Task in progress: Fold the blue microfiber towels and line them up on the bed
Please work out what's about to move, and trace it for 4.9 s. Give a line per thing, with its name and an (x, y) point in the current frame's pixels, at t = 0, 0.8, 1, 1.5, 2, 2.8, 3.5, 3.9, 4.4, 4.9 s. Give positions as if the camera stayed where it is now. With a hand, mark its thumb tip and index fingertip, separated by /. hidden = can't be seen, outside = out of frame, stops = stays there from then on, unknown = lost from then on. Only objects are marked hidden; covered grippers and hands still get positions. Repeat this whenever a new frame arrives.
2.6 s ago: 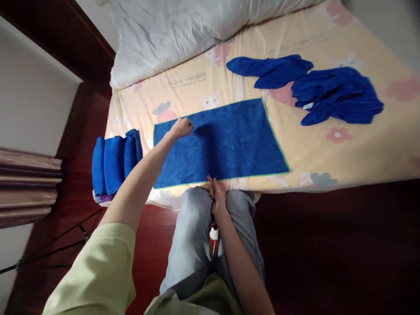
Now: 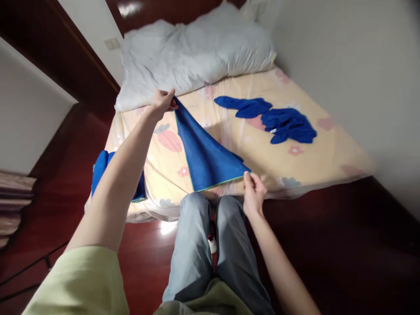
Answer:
blue towel with green trim: (207, 157) (175, 134) (184, 157) (196, 149) (190, 120) (198, 165) stops

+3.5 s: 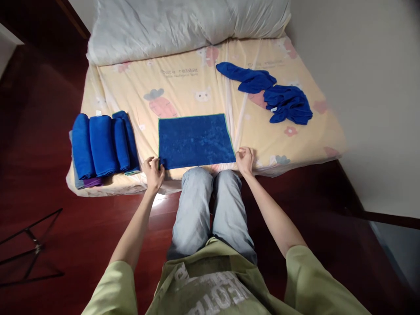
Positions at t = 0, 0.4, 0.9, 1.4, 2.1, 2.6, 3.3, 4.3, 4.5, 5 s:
left hand: (164, 164)/(162, 159) (182, 148)/(178, 137) (177, 137)/(171, 127) (177, 137)/(172, 127) (175, 163)/(169, 151) (180, 173)/(175, 159) (201, 215)/(192, 196) (160, 174)/(157, 165) (159, 171)/(156, 162) (159, 169)/(161, 162)
right hand: (237, 152)/(237, 148) (210, 144)/(210, 132) (213, 133)/(215, 123) (216, 131)/(218, 121) (224, 154)/(224, 142) (221, 168)/(222, 155) (210, 199)/(205, 194) (236, 166)/(235, 158) (235, 164)/(232, 156) (235, 162)/(230, 153)

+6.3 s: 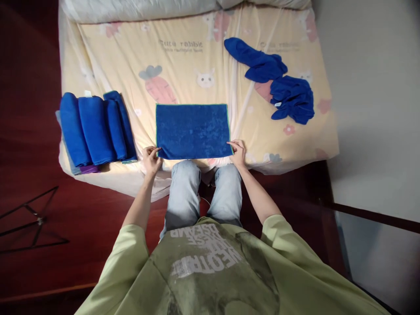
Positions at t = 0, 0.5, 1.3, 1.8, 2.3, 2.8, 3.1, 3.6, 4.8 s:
left hand: (160, 156)/(161, 148) (159, 149)/(159, 146) (154, 143)/(155, 148) (156, 143)/(155, 148) (157, 145)/(156, 145) (155, 140)/(154, 142) (156, 140)/(154, 142) (159, 149)/(154, 147) (171, 149)/(182, 142)
right hand: (228, 148)/(226, 143) (230, 148)/(227, 143) (232, 140)/(232, 147) (230, 143)/(233, 149) (229, 144)/(232, 149) (231, 137)/(231, 140) (229, 138)/(230, 142) (228, 145)/(229, 147) (213, 153)/(201, 140)

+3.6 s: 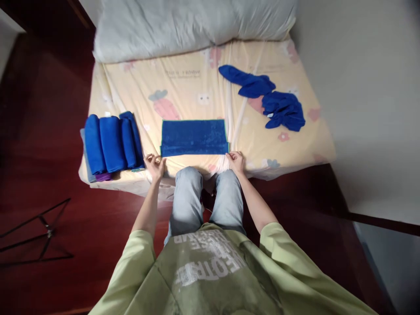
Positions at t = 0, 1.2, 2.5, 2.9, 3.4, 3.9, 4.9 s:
blue towel with green trim: (194, 137) (193, 137) (194, 148) stops
left hand: (165, 158)/(160, 157) (175, 158)/(185, 151) (160, 165)/(162, 158) (162, 161)/(163, 156) (161, 157)/(161, 160) (161, 156)/(161, 160) (163, 159)/(162, 153)
right hand: (227, 153)/(229, 154) (214, 160)/(202, 149) (230, 163)/(224, 153) (229, 158)/(226, 152) (230, 153)/(229, 154) (230, 152)/(230, 156) (230, 156)/(231, 150)

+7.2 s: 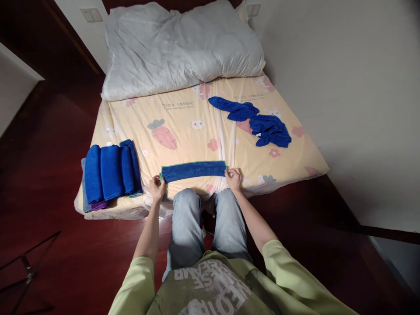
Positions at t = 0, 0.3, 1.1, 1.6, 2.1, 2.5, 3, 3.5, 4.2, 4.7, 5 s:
blue towel with green trim: (194, 170) (194, 170) (194, 170) (193, 168) (193, 161) (192, 161) (189, 164) (187, 165) (140, 168) stops
left hand: (163, 178)/(160, 177) (163, 178)/(160, 177) (167, 181)/(165, 174) (162, 178)/(164, 172) (163, 163)/(160, 161) (170, 169)/(170, 167) (164, 176)/(168, 177) (166, 178)/(167, 179) (153, 197)/(156, 194) (154, 193)/(156, 190) (153, 198)/(154, 191)
right hand: (226, 170)/(228, 174) (226, 170)/(228, 171) (225, 172)/(222, 167) (226, 172)/(223, 168) (221, 159)/(226, 165) (219, 164)/(216, 163) (220, 157)/(217, 160) (215, 156)/(213, 155) (139, 141)/(138, 143) (140, 144)/(136, 144) (144, 161)/(143, 152)

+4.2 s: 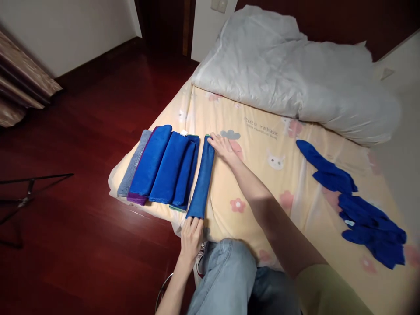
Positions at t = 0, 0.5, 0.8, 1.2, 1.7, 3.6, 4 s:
left hand: (200, 223)/(203, 220) (198, 214)/(201, 211) (199, 225)/(205, 216) outside/(250, 295) outside/(265, 305) (248, 309)/(262, 291) outside
right hand: (214, 143)/(207, 143) (207, 144)/(201, 140) (203, 167)/(207, 155) (220, 230)/(215, 213) outside/(254, 314) unknown

